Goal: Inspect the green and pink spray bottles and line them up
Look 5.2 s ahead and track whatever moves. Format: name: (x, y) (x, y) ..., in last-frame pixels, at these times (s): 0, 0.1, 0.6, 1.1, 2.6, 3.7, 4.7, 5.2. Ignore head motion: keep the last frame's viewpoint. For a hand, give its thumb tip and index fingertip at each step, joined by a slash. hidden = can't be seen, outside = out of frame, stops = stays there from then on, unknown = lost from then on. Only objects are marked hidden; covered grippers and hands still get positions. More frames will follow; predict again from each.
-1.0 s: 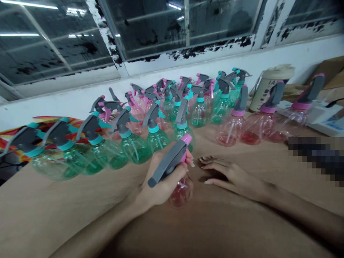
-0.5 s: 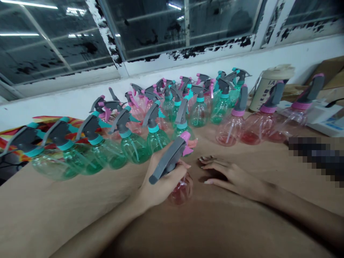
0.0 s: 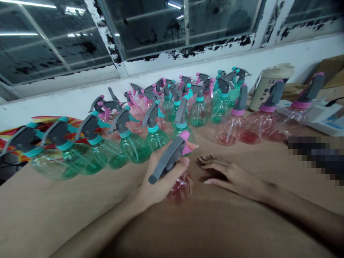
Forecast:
pink spray bottle with grey trigger head: (178, 172) (178, 172) (177, 171) (184, 167) (206, 127) stops
pink spray bottle with grey trigger head: (232, 123) (232, 123) (232, 123) (232, 123) (234, 122) (232, 160) (180, 189) (181, 186)
right hand: (209, 184)/(200, 168) (209, 183)/(200, 168) (208, 184)/(199, 168) (199, 196)/(194, 163) (220, 129)/(226, 120) (221, 172)/(236, 155) (215, 180)/(208, 157) (215, 179)/(208, 157)

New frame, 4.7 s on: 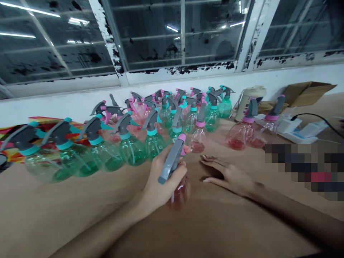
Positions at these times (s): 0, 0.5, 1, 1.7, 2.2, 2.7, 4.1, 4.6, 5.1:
left hand: (182, 163)/(189, 150) (189, 157)/(189, 160) (187, 158)/(189, 156) (187, 157)/(189, 156) (186, 157)/(188, 159) (184, 159)/(191, 153) (186, 158)/(190, 157) (188, 158)/(189, 160) (186, 157)/(186, 162)

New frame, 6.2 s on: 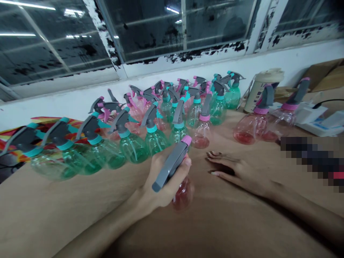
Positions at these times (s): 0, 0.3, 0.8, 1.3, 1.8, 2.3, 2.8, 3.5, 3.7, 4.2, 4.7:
pink spray bottle with grey trigger head: (180, 180) (180, 178) (189, 178) (245, 146) (234, 126) (229, 121) stops
pink spray bottle with grey trigger head: (254, 122) (254, 122) (254, 122) (254, 122) (254, 122) (254, 122) (253, 117) (270, 139) (266, 160) (241, 180) (265, 140)
left hand: (188, 158)/(188, 167) (189, 158)/(192, 158) (207, 160)/(199, 146) (219, 146)/(210, 123) (213, 127)/(194, 103) (213, 132)/(195, 104) (211, 162)/(198, 129) (231, 179)/(227, 163) (236, 182)/(230, 165) (232, 203)/(220, 176) (223, 169)/(220, 161)
right hand: (216, 174)/(208, 158) (215, 174)/(207, 157) (194, 217)/(193, 165) (234, 160)/(242, 139) (228, 132)/(239, 121) (227, 125)/(239, 116) (253, 117)/(262, 109) (267, 140)/(278, 134) (260, 168)/(272, 153) (231, 192)/(245, 167) (257, 143)/(273, 134)

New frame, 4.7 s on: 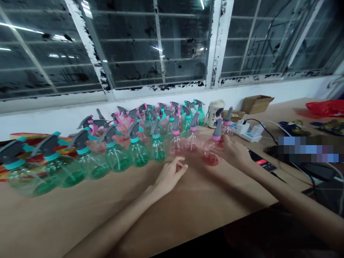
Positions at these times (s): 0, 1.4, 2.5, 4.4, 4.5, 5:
pink spray bottle with grey trigger head: (193, 135) (196, 147) (183, 178) (167, 168) stops
pink spray bottle with grey trigger head: (214, 145) (215, 136) stops
left hand: (187, 167)/(187, 163) (177, 179)/(179, 177) (192, 171)/(187, 156) (171, 161)/(176, 156) (172, 159)/(177, 154) (174, 157)/(175, 159)
right hand: (208, 148)/(219, 142) (193, 150)/(201, 143) (210, 144)/(220, 135) (182, 167)/(182, 166) stops

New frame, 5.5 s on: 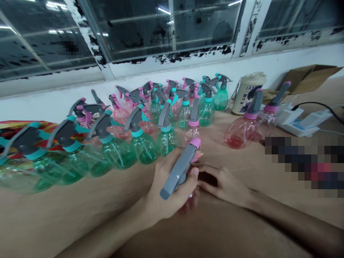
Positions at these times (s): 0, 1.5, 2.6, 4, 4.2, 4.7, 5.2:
pink spray bottle with grey trigger head: (185, 184) (186, 186) (185, 185) (181, 188) (188, 189) (225, 155) (220, 130)
left hand: (196, 170)/(199, 164) (196, 171)/(203, 167) (197, 169)/(201, 162) (203, 173)/(194, 153) (212, 180)/(193, 149) (208, 183)/(199, 162) (204, 191)/(204, 186)
right hand: (198, 183)/(192, 175) (198, 190)/(187, 171) (198, 189)/(190, 169) (197, 203)/(196, 172) (176, 223)/(183, 180) (218, 169)/(228, 147) (214, 135)/(225, 126)

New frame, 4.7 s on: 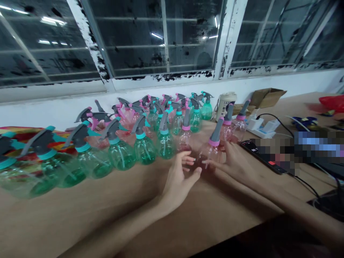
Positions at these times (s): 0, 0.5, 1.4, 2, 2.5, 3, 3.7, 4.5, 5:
pink spray bottle with grey trigger head: (211, 150) (207, 134) (204, 132) stops
pink spray bottle with grey trigger head: (226, 129) (226, 129) (225, 129) (232, 145) (191, 166) (170, 170) (171, 164) (172, 162) (172, 161)
left hand: (199, 169)/(192, 155) (197, 181)/(197, 177) (196, 181)/(197, 177) (197, 177)/(198, 176) (200, 167)/(191, 146) (174, 152)/(178, 144) (174, 155)/(176, 149) (178, 151)/(179, 154) (175, 153)/(175, 154)
right hand: (206, 161)/(213, 145) (202, 137)/(211, 130) (221, 131)/(231, 123) (229, 150)/(238, 143) (183, 182)/(196, 163) (171, 194)/(171, 162) (191, 179)/(184, 164) (193, 175)/(185, 166) (196, 171)/(188, 163)

